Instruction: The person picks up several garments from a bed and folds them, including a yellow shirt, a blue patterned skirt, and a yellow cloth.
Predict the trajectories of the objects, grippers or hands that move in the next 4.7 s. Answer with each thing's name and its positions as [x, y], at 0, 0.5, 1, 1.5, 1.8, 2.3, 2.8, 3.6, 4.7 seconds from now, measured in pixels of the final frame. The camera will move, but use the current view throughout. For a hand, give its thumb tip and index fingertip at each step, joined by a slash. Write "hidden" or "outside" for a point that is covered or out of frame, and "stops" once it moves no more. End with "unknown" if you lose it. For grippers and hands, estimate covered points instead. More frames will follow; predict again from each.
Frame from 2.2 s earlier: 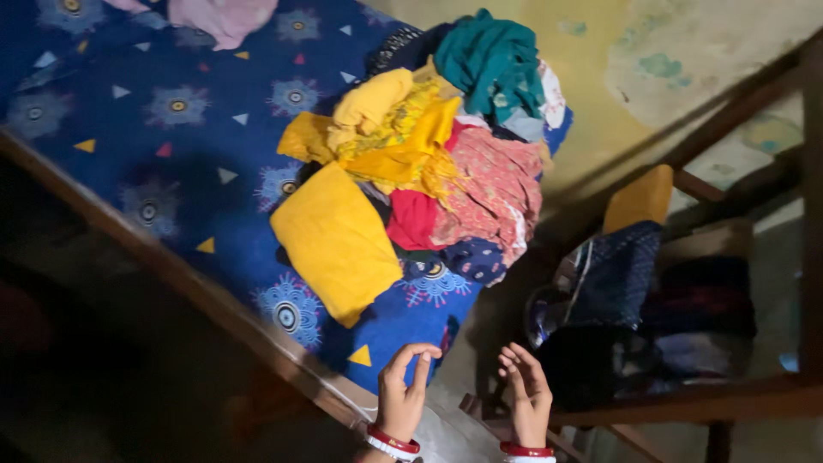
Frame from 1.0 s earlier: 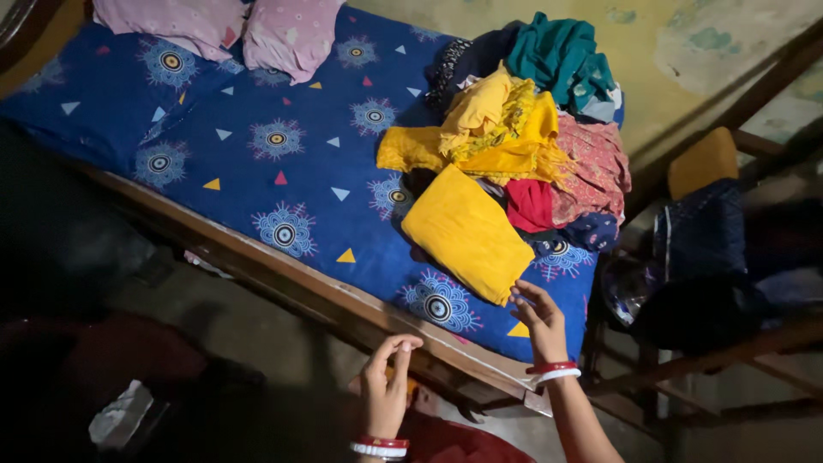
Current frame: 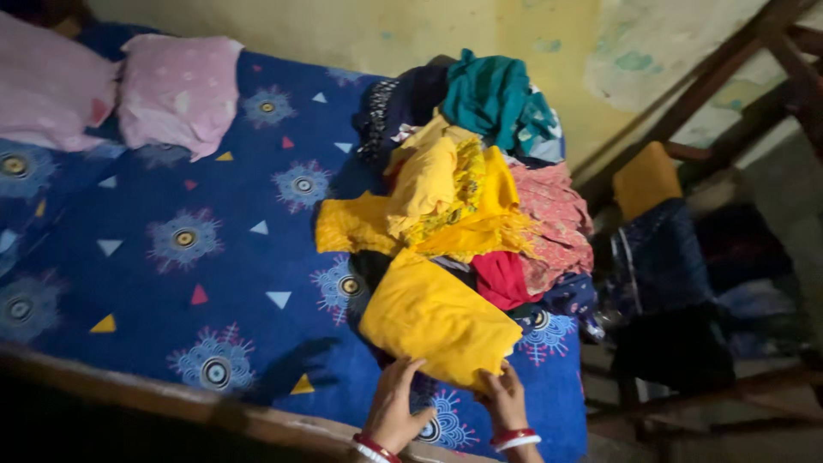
plain bright yellow cloth: [437, 322] [427, 335] [412, 344] [420, 352] [421, 356] [372, 299] [357, 332] stops
pale yellow patterned cloth: hidden [477, 352] [446, 356] [429, 373] [449, 381] [478, 361] [460, 455] outside outside
left hand: [433, 407]/[421, 356] [423, 374]/[422, 340] [400, 403]/[411, 357] [413, 373]/[410, 386] [411, 372]/[411, 385] [303, 277]/[322, 269] [349, 315]/[360, 287] outside outside
right hand: [485, 371]/[486, 362] [455, 381]/[461, 359] [428, 380]/[456, 358] [398, 401]/[420, 391] [438, 389]/[449, 392] [532, 381]/[539, 363] [558, 433]/[549, 408] outside outside

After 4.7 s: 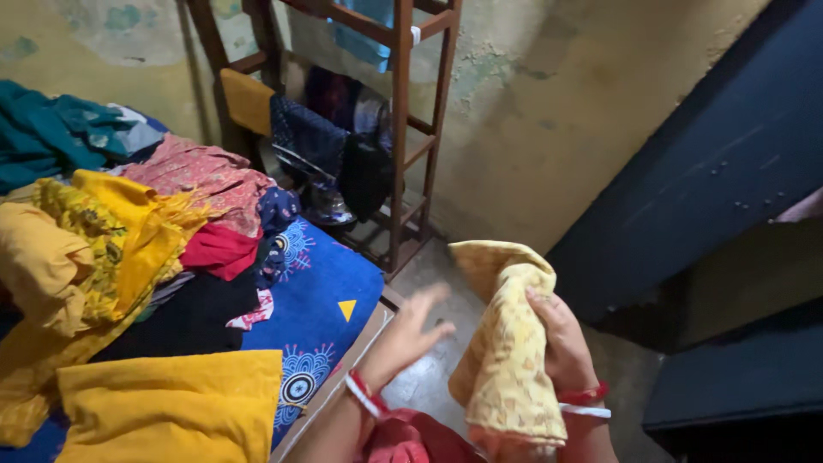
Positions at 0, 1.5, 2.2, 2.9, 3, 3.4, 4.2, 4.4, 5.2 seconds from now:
pale yellow patterned cloth: [509, 347] [502, 357] [492, 373] [501, 365] [503, 366] [491, 386] [473, 401] [471, 400] [500, 348]
left hand: [449, 324]/[444, 289] [508, 362]/[506, 328] [504, 331]/[513, 321] [477, 343]/[478, 327] [480, 347]/[482, 336] [508, 366]/[503, 348] [481, 345]/[493, 337] [476, 345]/[491, 337] [395, 291]/[404, 283]
right hand: [531, 287]/[510, 286] [535, 356]/[530, 344] [530, 336]/[528, 320] [527, 315]/[523, 308] [531, 311]/[527, 304] [528, 324]/[526, 315] [506, 346]/[501, 336] [510, 344]/[502, 343] [649, 352]/[653, 344]

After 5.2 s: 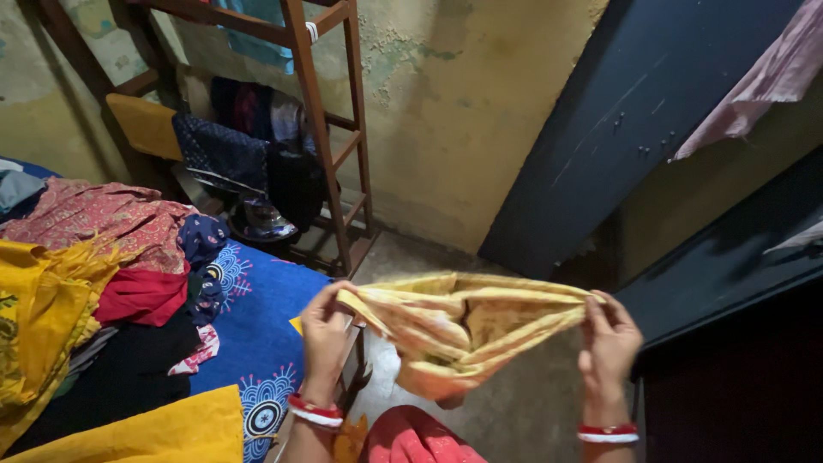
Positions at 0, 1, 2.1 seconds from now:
pale yellow patterned cloth: [460, 329] [501, 338] [543, 354]
left hand: [347, 298]/[355, 288] [264, 265]/[250, 250] [310, 251]/[271, 229]
right hand: [592, 301]/[593, 292] [778, 301]/[787, 297] [808, 328]/[816, 326]

